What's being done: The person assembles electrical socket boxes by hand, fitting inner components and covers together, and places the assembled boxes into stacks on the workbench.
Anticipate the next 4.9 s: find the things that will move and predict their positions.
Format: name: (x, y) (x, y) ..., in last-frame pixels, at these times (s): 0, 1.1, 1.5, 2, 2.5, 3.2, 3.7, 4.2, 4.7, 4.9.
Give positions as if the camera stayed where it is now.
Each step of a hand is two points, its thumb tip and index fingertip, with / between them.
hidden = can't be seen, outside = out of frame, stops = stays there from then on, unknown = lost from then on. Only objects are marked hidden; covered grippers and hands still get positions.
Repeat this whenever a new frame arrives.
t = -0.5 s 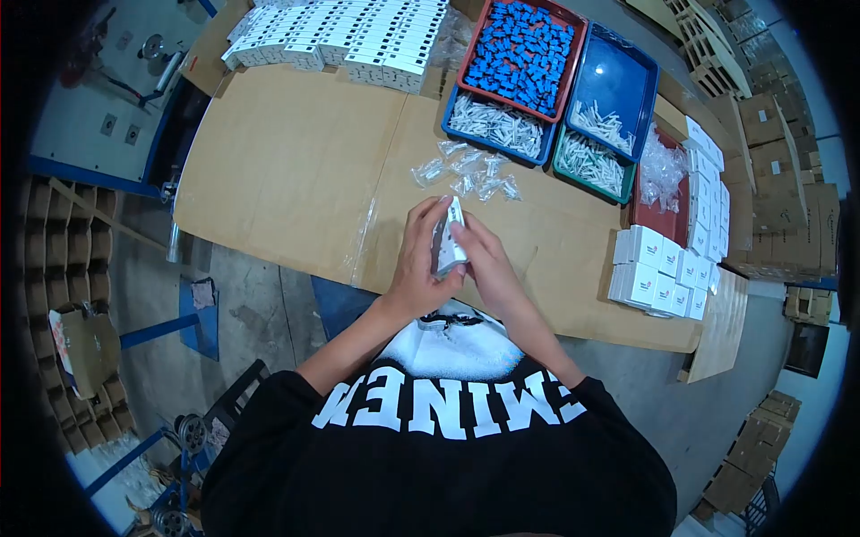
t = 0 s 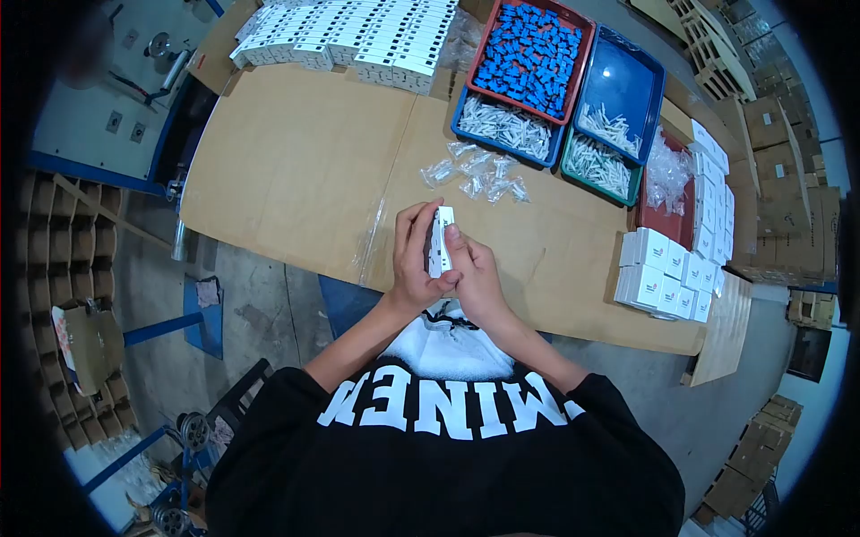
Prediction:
white socket body: (435, 244) (440, 248) (443, 248) (396, 237) (413, 245) (409, 254) (427, 244) (423, 237) (430, 234) (431, 236)
white square socket cover: (445, 239) (491, 227) (497, 226) (497, 226) (497, 226) (497, 226) (496, 227) (481, 223) (500, 219) (495, 219)
small blue plastic insert: hidden (451, 223) (459, 233) (502, 196) hidden hidden hidden hidden hidden hidden
left hand: (465, 275)/(434, 201) (442, 252)/(452, 214) (454, 262)/(464, 224) (399, 238)/(396, 203) (416, 239)/(416, 212) (384, 230)/(413, 224) (405, 212)/(440, 221) (392, 209)/(434, 208) (400, 207)/(446, 205) (405, 209)/(448, 209)
right hand: (451, 227)/(427, 240) (475, 231)/(492, 211) (454, 243)/(462, 228) (502, 205)/(503, 194) (486, 169)/(481, 164) (499, 190)/(512, 182) (499, 218)/(502, 215) (489, 221)/(494, 202) (529, 197)/(490, 185) (518, 196)/(481, 185)

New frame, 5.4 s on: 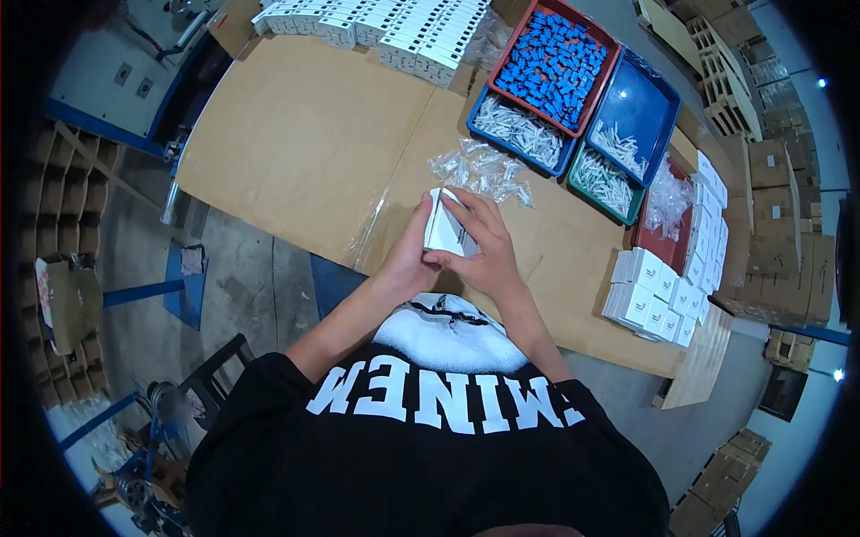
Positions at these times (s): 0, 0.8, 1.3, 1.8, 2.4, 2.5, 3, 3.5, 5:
white socket body: (434, 223) (432, 221) (433, 226) (463, 225) (466, 224) (465, 223) (466, 231) (479, 251) (667, 325)
white square socket cover: (450, 227) (449, 227) (447, 228) (464, 215) (464, 210) (463, 208) (465, 217) (478, 232) (670, 321)
left hand: (422, 197)/(457, 202) (420, 193)/(456, 200) (419, 200)/(455, 202) (460, 218)/(467, 212) (464, 228)/(471, 198) (465, 229)/(472, 201) (476, 237)/(476, 216) (495, 255)/(491, 233) (472, 236)/(474, 218)
right hand: (429, 259)/(444, 199) (428, 263)/(448, 199) (425, 266)/(439, 203) (448, 247)/(489, 175) (481, 240)/(493, 216) (480, 239)/(494, 219) (484, 242)/(497, 226) (502, 251)/(512, 225) (664, 312)/(679, 321)

